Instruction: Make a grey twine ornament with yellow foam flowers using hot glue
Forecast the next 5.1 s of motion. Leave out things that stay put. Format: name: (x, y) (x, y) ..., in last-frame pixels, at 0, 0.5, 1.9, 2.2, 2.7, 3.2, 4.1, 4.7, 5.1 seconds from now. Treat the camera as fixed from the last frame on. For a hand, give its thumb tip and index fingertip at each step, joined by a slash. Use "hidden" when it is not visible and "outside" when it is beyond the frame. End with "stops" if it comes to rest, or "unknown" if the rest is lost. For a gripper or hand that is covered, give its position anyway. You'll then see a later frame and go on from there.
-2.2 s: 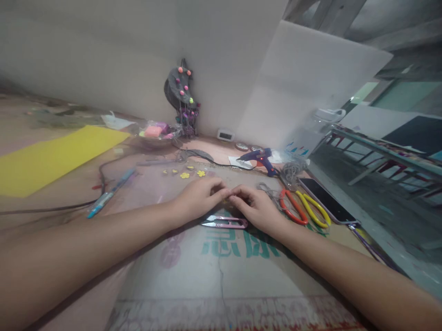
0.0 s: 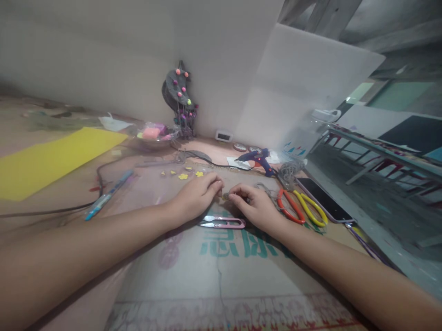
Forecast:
left hand: (221, 182)/(220, 193) (225, 187)/(223, 195) (224, 187)/(223, 196) (225, 190)/(227, 195) (221, 192)/(226, 194) (229, 193)/(229, 196) stops

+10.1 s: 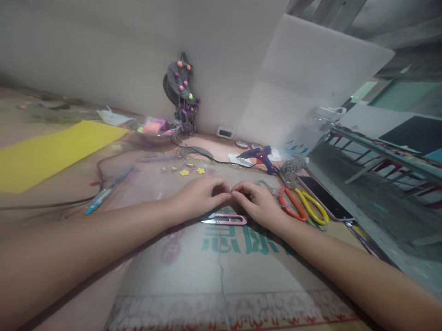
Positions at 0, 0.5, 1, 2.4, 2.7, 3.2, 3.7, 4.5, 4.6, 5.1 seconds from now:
left hand: (232, 195)/(226, 198) (232, 196)/(226, 199) (232, 197)/(227, 200) (227, 187)/(223, 192) (226, 187)/(223, 191) (226, 187)/(224, 189) (226, 189)/(224, 190) stops
right hand: (233, 194)/(231, 197) (233, 194)/(231, 198) (233, 195)/(231, 198) (241, 185)/(236, 193) (267, 169)/(256, 164) (276, 158)/(271, 163) (282, 161)/(276, 156) (279, 167)/(272, 164) (280, 168)/(274, 164) (269, 160)/(268, 158)

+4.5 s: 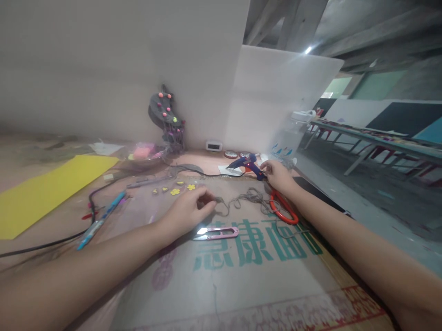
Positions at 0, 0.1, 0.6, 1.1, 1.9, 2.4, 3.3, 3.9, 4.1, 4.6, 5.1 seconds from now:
blue hot glue gun: (246, 161) (246, 161) (246, 161) (248, 155) (237, 179) (236, 182) (250, 176) (242, 191) (242, 193) (240, 196) (240, 196)
grey twine with coiled end: (219, 200) (218, 200) (219, 200) (218, 199) (220, 198) (220, 199) (218, 195) (211, 190) stops
left hand: (214, 203)/(214, 204) (214, 204)/(214, 204) (213, 204)/(214, 204) (213, 201)/(213, 203) (219, 202)/(215, 205) (218, 208)/(217, 215) (215, 199)/(213, 207) (209, 194)/(207, 203) stops
right hand: (267, 172)/(260, 170) (268, 173)/(262, 170) (256, 167)/(256, 164) (246, 166)/(247, 167) (226, 195)/(224, 197) (225, 195)/(225, 193) (238, 185)/(235, 188) (237, 200)/(241, 201) (237, 201)/(244, 202) (235, 205)/(241, 206) (236, 204)/(244, 207)

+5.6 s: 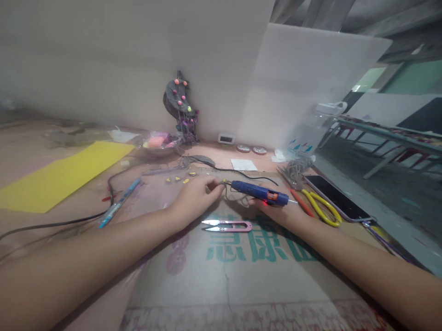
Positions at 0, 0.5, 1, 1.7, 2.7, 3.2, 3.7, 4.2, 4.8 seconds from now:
blue hot glue gun: (258, 191) (259, 191) (260, 190) (258, 191) (274, 155) (256, 155) stops
grey twine with coiled end: (224, 183) (225, 183) (225, 183) (224, 182) (226, 184) (228, 186) (229, 185) (229, 184) (234, 193)
left hand: (222, 187)/(219, 195) (222, 187)/(220, 196) (222, 186)/(219, 196) (221, 185)/(219, 194) (224, 188)/(221, 196) (224, 190)/(221, 198) (224, 190)/(222, 198) (226, 189)/(223, 196) (229, 197)/(226, 205)
right hand: (250, 199)/(257, 203) (250, 198)/(258, 202) (250, 196)/(257, 200) (250, 197)/(258, 201) (266, 165)/(265, 164) (256, 162)/(258, 162) unknown

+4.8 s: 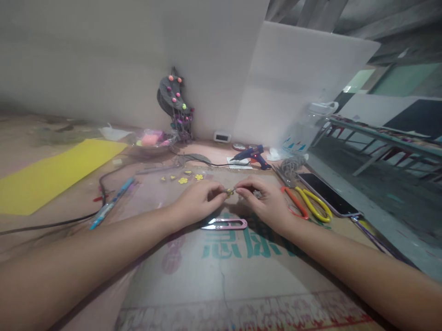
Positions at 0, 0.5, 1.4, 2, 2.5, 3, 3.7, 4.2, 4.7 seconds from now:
left hand: (225, 195)/(222, 203) (227, 197)/(229, 205) (224, 190)/(223, 199) (226, 196)/(228, 204) (230, 198)/(234, 204) (226, 192)/(228, 196) (227, 191)/(226, 197) (226, 193)/(227, 199) (227, 196)/(229, 202)

